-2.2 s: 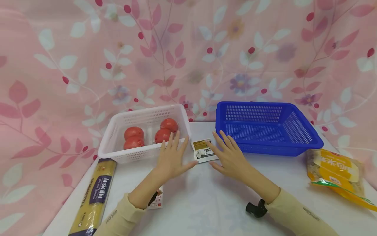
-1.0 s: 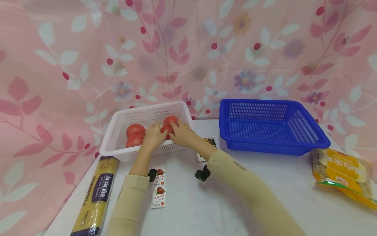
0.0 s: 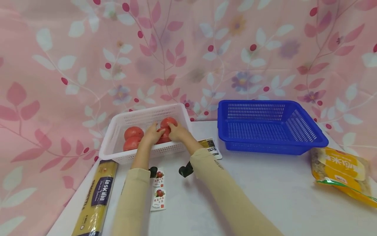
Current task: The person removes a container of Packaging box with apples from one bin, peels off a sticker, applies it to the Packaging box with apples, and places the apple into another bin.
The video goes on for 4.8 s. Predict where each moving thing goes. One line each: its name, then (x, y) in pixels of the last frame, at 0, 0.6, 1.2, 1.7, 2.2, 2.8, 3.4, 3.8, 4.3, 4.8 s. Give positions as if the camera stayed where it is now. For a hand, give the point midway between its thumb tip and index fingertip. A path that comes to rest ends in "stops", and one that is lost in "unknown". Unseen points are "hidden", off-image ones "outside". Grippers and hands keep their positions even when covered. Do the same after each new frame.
clear plastic box of red fruit: (167, 129) (165, 130) (165, 124) (169, 117) (180, 120) (206, 152) (217, 183) stops
left hand: (159, 126) (159, 125) (156, 119) (159, 112) (172, 119) (201, 168) (212, 198) (208, 204) (172, 178) (155, 180)
right hand: (167, 128) (168, 126) (167, 120) (174, 114) (189, 119) (220, 163) (230, 193) (231, 199) stops

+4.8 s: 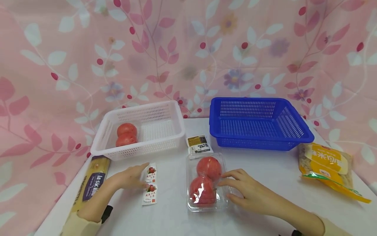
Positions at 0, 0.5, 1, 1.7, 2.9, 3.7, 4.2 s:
white sticker backing strip: (151, 184) (151, 183) (157, 185) (160, 183) (203, 199) (206, 192) (207, 193)
fruit label sticker: (151, 173) (152, 175) (153, 176) (157, 171) (200, 177) (203, 171) (204, 174)
left hand: (147, 177) (156, 181) (151, 184) (157, 176) (201, 182) (202, 182) (205, 186)
right hand: (221, 193) (222, 194) (222, 194) (220, 193) (200, 188) (206, 188) (206, 188)

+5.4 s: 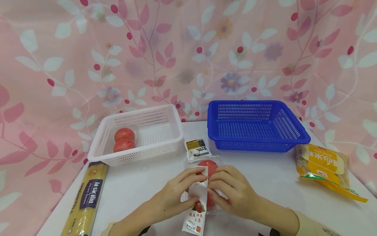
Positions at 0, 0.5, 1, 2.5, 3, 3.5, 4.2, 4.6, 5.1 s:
white sticker backing strip: (197, 201) (197, 198) (193, 195) (155, 189) (146, 193) (152, 190) stops
fruit label sticker: (204, 176) (208, 179) (209, 178) (214, 161) (206, 168) (206, 170) (205, 174) stops
left hand: (201, 189) (200, 189) (197, 188) (156, 177) (150, 180) (161, 178) (197, 177) (202, 177) (205, 181)
right hand: (207, 190) (213, 184) (217, 180) (222, 171) (213, 176) (211, 178) (207, 184) stops

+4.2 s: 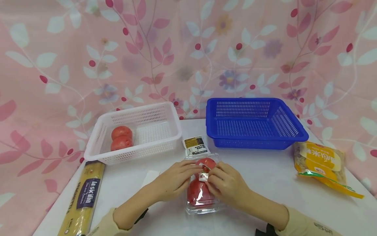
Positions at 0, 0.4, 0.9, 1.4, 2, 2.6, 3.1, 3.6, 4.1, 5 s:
clear plastic box of red fruit: (203, 184) (203, 184) (203, 184) (203, 184) (203, 184) (203, 183) (205, 182) (207, 181) (218, 162) (251, 119)
fruit label sticker: (204, 173) (204, 173) (206, 175) (207, 175) (207, 175) (204, 175) (206, 174) (208, 172) (220, 154) (255, 111)
left hand: (196, 176) (201, 176) (204, 180) (208, 176) (202, 175) (194, 179) (204, 191) (207, 193) (217, 177) (251, 129)
right hand: (206, 182) (207, 181) (207, 184) (210, 193) (210, 193) (212, 184) (211, 186) (212, 187) (224, 168) (257, 121)

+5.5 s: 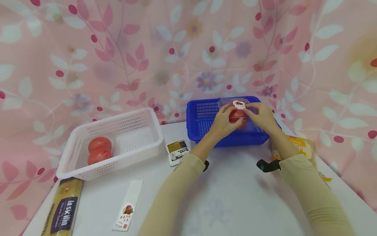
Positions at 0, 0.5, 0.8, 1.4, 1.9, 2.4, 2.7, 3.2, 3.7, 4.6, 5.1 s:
clear plastic box of red fruit: (237, 115) (240, 122) stops
clear plastic box of red fruit: (100, 151) (100, 151) (100, 151) (100, 151) (100, 151) (100, 151) (100, 151) (100, 151) (100, 151) (99, 148) (106, 146)
fruit label sticker: (239, 105) (240, 115) (241, 117) (242, 118) (242, 117) (241, 117) (238, 119) (242, 118) stops
left hand: (239, 115) (240, 124) (241, 127) (243, 127) (242, 127) (238, 123) (224, 125) (178, 124) (133, 133) (85, 149) (98, 145)
right hand: (244, 109) (248, 116) (247, 119) (246, 120) (246, 119) (247, 117) (236, 117) (203, 121) (159, 129) (112, 143) (111, 145)

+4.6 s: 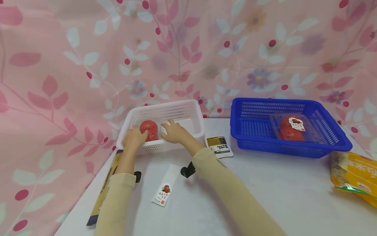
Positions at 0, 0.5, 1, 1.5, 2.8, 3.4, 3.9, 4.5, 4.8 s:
clear plastic box of red fruit: (148, 130) (154, 130) (162, 128) (163, 128) (179, 114) (202, 120) (222, 144) (226, 172) (224, 176)
left hand: (139, 129) (148, 128) (157, 128) (159, 127) (177, 116) (199, 128) (216, 161) (218, 187) (216, 189)
right hand: (160, 128) (159, 129) (163, 128) (164, 126) (184, 114) (208, 122) (231, 151) (236, 182) (234, 186)

